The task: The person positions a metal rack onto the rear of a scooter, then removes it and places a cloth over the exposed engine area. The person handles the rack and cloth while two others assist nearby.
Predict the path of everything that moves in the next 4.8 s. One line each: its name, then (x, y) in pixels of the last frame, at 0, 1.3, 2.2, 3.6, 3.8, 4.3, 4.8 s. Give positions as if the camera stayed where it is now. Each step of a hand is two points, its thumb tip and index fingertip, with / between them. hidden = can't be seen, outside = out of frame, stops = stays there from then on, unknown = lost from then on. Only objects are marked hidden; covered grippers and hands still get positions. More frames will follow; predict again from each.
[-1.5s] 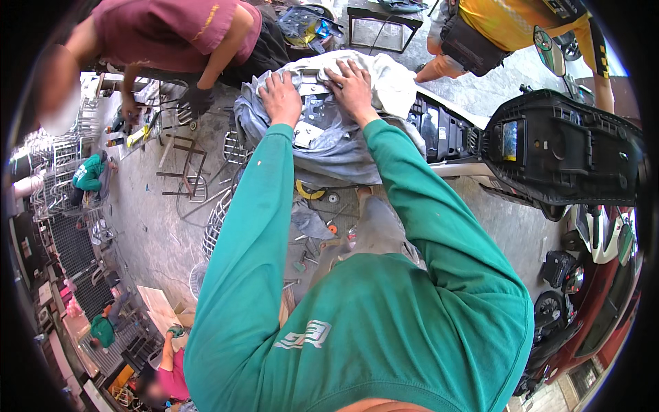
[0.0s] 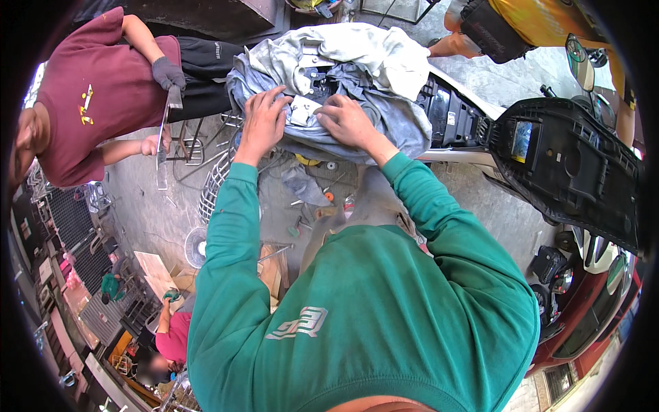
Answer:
chrome metal luggage rack: (165, 142) (165, 142) (227, 89) (193, 107) (197, 99) stops
blue-grey cloth: (345, 129) (324, 134) (358, 120) stops
left hand: (285, 112)/(289, 97) (301, 225)/(298, 220) (305, 130)/(292, 131) (306, 123)/(290, 129) (301, 123)/(288, 129) (297, 124)/(281, 127) (296, 126)/(274, 125)
right hand: (322, 119)/(320, 113) (355, 154)/(357, 142) (323, 134)/(317, 125) (324, 131)/(319, 122) (321, 132)/(318, 120) (322, 137)/(319, 127) (320, 133)/(318, 118)

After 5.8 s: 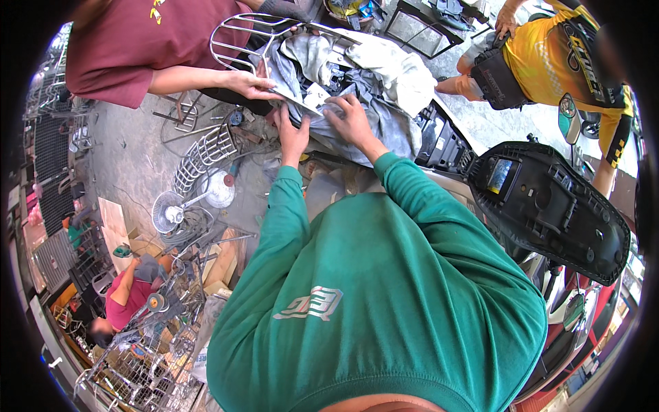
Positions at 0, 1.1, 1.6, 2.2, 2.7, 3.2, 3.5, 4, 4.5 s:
left hand: (307, 115)/(284, 102) (303, 113)/(277, 113) (305, 126)/(283, 126) (326, 54)/(316, 50) (321, 47)/(313, 51) (325, 47)/(311, 44) (330, 50)/(320, 41) (295, 111)/(285, 110) (299, 105)/(294, 109)
right hand: (326, 112)/(328, 105) (353, 54)/(356, 44) (353, 47)/(354, 42) (349, 46)/(348, 38) (347, 43)/(351, 36) (348, 45)/(350, 38) (353, 46)/(351, 38) (354, 45)/(350, 38) (355, 47)/(354, 44)

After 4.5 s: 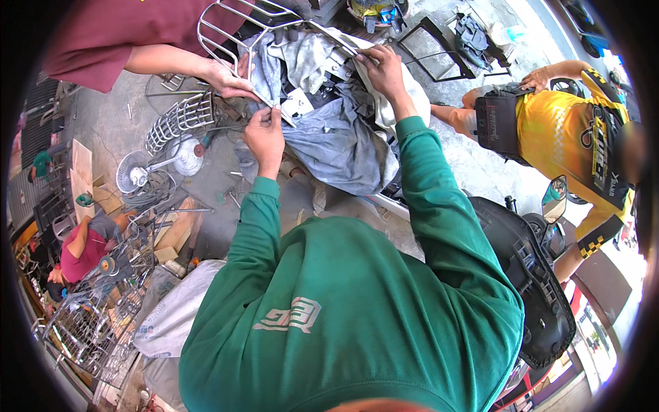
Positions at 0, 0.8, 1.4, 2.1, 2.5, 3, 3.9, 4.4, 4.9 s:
blue-grey cloth: (335, 147) (335, 147) (335, 147) (335, 147) (335, 147) (335, 147) (324, 146) (321, 148) (316, 148)
left hand: (277, 106)/(272, 109) (295, 119)/(277, 107) (297, 123)/(274, 108) (305, 132)/(272, 109) (303, 130)/(274, 109) (304, 130)/(276, 110) (265, 122)/(260, 112) (250, 75)/(262, 62) (271, 106)/(284, 96)
right hand: (357, 57)/(358, 53) (363, 61)/(362, 55) (363, 62)/(364, 58) (364, 61)/(362, 56) (363, 57)/(358, 47) (382, 39)/(375, 37) (282, 70)/(274, 53) (274, 76)/(266, 62) (273, 65)/(271, 49)

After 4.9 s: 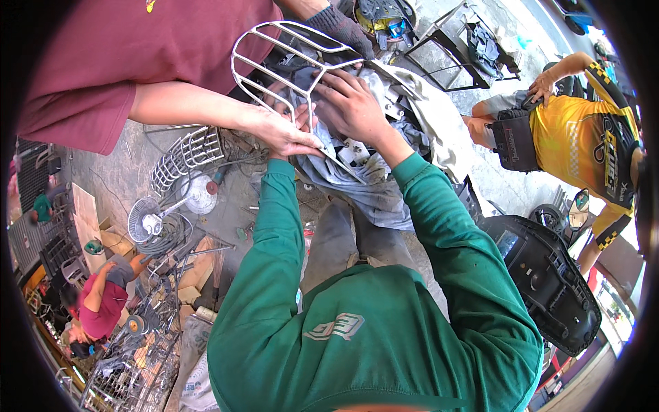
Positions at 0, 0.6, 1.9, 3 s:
chrome metal luggage rack: (312, 84) (312, 84) (313, 80) (301, 72)
blue-grey cloth: (366, 191) (361, 188) (382, 179) (382, 179)
left hand: (307, 146)/(323, 135) (307, 128)/(307, 100) (306, 127)/(329, 127) (272, 139)/(268, 135)
right hand: (320, 106)/(315, 86) (328, 107)/(317, 89) (313, 60)/(308, 74) (425, 152)/(415, 142)

